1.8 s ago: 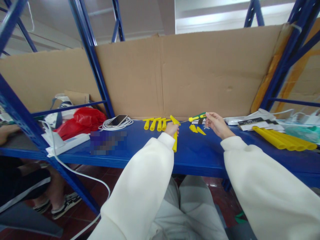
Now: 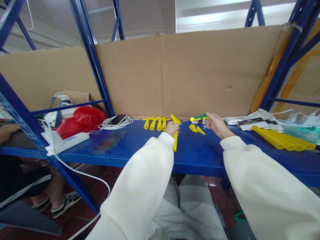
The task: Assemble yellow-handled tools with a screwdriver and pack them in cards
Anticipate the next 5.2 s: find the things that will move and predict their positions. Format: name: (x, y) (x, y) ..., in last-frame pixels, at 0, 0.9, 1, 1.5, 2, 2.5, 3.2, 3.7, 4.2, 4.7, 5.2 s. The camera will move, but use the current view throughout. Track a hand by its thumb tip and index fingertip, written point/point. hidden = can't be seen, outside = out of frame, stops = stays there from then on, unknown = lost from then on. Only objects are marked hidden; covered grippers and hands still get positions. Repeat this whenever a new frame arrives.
right hand: (204, 110)/(208, 116) (204, 111)/(207, 116) (204, 111)/(207, 117) (203, 111)/(207, 117) (204, 110)/(205, 116) (204, 110)/(206, 117) (203, 113)/(204, 116) (203, 111)/(206, 117) (204, 112)/(206, 117) (204, 111)/(206, 117) (210, 112)/(211, 116)

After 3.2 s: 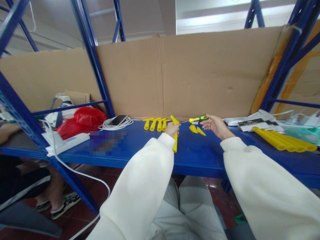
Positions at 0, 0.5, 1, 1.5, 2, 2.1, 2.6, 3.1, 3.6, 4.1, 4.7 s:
green and yellow screwdriver: (196, 119) (196, 119) (197, 119) (198, 119) (201, 119) (197, 124) (188, 132) (191, 134) stops
left hand: (180, 126)/(180, 125) (179, 126)/(180, 125) (180, 126)/(181, 125) (180, 126)/(182, 126) (177, 126)/(180, 125) (178, 126)/(180, 125) (181, 130)/(181, 122) (183, 133)/(187, 127) (184, 134)/(189, 129) (184, 134)/(190, 128) (185, 135)/(192, 130)
right hand: (203, 114)/(204, 117) (203, 112)/(206, 118) (204, 112)/(206, 118) (205, 112)/(206, 118) (211, 113)/(211, 117) (205, 116)/(206, 120) (192, 131)/(195, 132) (202, 127)/(203, 128) (208, 131)/(203, 129) (207, 132)/(205, 134) (194, 129)/(194, 129)

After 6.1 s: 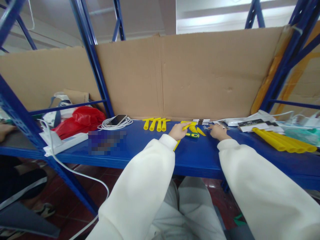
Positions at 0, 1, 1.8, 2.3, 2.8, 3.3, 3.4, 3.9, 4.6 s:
left hand: (185, 130)/(191, 123) (186, 130)/(190, 124) (190, 127)/(188, 119) (191, 130)/(191, 122) (191, 129)/(192, 122) (195, 131)/(193, 120) stops
right hand: (210, 130)/(206, 128) (206, 131)/(203, 132) (206, 131)/(202, 132) (192, 125)/(197, 124) (192, 124)/(197, 123) (192, 122)/(195, 122) (192, 122)/(195, 122) (191, 122)/(193, 121) (191, 122)/(189, 122)

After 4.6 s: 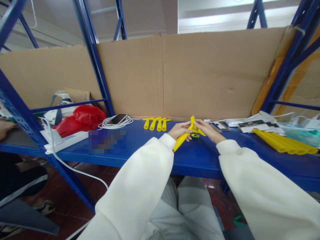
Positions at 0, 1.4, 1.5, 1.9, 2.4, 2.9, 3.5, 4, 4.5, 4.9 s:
green and yellow screwdriver: (193, 135) (192, 127) (195, 125) (202, 117) (201, 117) stops
yellow T-shaped scraper: (184, 136) (178, 131) stops
left hand: (193, 132)/(193, 120) (183, 125)/(178, 117) (183, 124)/(177, 117) (183, 126)/(178, 118) (184, 127)/(180, 118) (184, 126)/(181, 118) (185, 126)/(182, 118) (185, 126)/(182, 118) (185, 127)/(180, 118) (183, 128)/(178, 119)
right hand: (191, 122)/(189, 122) (193, 121)/(197, 127) (196, 117)/(200, 124) (210, 108)/(209, 115) (210, 107)/(208, 115) (210, 107)/(209, 115) (211, 107)/(210, 114) (209, 107)/(209, 114) (211, 106)/(206, 114) (208, 108)/(208, 116)

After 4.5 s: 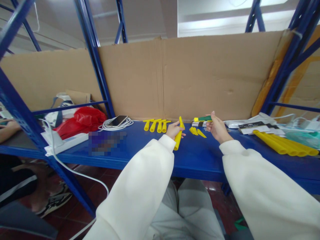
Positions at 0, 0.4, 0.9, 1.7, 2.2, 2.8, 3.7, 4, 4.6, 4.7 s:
right hand: (211, 108)/(207, 116) (208, 110)/(208, 118) stops

